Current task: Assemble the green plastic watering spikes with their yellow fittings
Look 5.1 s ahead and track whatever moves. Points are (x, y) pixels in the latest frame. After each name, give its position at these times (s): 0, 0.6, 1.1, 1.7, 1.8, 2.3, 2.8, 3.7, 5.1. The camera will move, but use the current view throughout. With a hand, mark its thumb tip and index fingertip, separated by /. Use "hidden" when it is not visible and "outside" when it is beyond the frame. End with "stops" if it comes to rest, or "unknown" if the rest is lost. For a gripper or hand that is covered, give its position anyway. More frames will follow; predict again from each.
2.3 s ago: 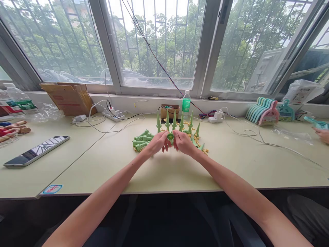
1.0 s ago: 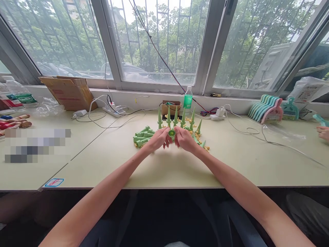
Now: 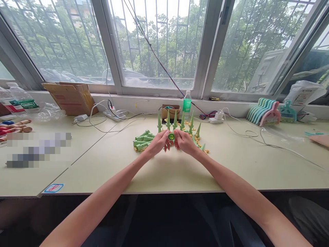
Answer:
green plastic watering spike: (171, 137) (174, 137) (175, 132) (174, 131) (174, 131) (174, 129) (173, 132) (172, 136) (172, 139)
left hand: (172, 131)/(171, 139) (174, 134)/(175, 132) (177, 139)/(173, 125) (175, 135)/(175, 135) (175, 135)/(175, 135) (173, 132)/(173, 132) (170, 129)/(169, 138) (171, 130)/(171, 139) (173, 134)/(172, 142)

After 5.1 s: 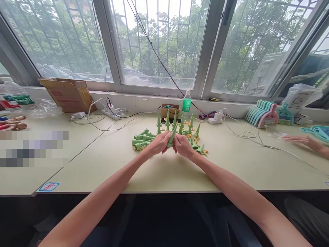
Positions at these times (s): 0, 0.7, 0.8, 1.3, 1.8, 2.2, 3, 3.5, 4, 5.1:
left hand: (172, 133)/(171, 142) (174, 133)/(174, 137) (174, 132)/(175, 136) (174, 132)/(175, 135) (174, 133)/(174, 138) (174, 133)/(172, 141) (173, 134)/(174, 133) (174, 133)/(172, 128) (176, 135)/(175, 131) (177, 134)/(170, 137)
right hand: (172, 134)/(174, 145) (173, 132)/(174, 142) (173, 133)/(174, 142) (173, 133)/(175, 144) (173, 133)/(175, 144) (172, 135)/(175, 144) (173, 132)/(175, 143) (176, 129)/(177, 140) stops

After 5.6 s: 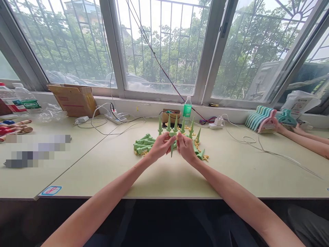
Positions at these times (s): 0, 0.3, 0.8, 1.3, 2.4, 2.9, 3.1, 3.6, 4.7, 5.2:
left hand: (178, 138)/(168, 142) (179, 139)/(168, 142) (178, 141)/(171, 143) (178, 141)/(172, 142) (177, 142)/(171, 143) (178, 143)/(171, 143) (178, 143)/(171, 143) (176, 144)/(171, 143) (178, 141)/(172, 143) (177, 140)/(175, 139)
right hand: (179, 133)/(179, 145) (179, 134)/(180, 146) (179, 134)/(180, 147) (177, 135)/(179, 147) (175, 137)/(177, 150) stops

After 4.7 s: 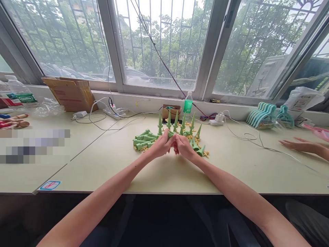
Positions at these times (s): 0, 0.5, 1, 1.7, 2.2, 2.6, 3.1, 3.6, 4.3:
green plastic watering spike: (171, 135) (171, 135) (171, 135) (170, 140) (170, 139) (170, 140) stops
left hand: (178, 137)/(172, 139) (177, 136)/(175, 135) (177, 136)/(175, 136) (171, 129)/(170, 141) (170, 128)/(168, 143) (172, 130)/(169, 144) (174, 132)/(172, 141) stops

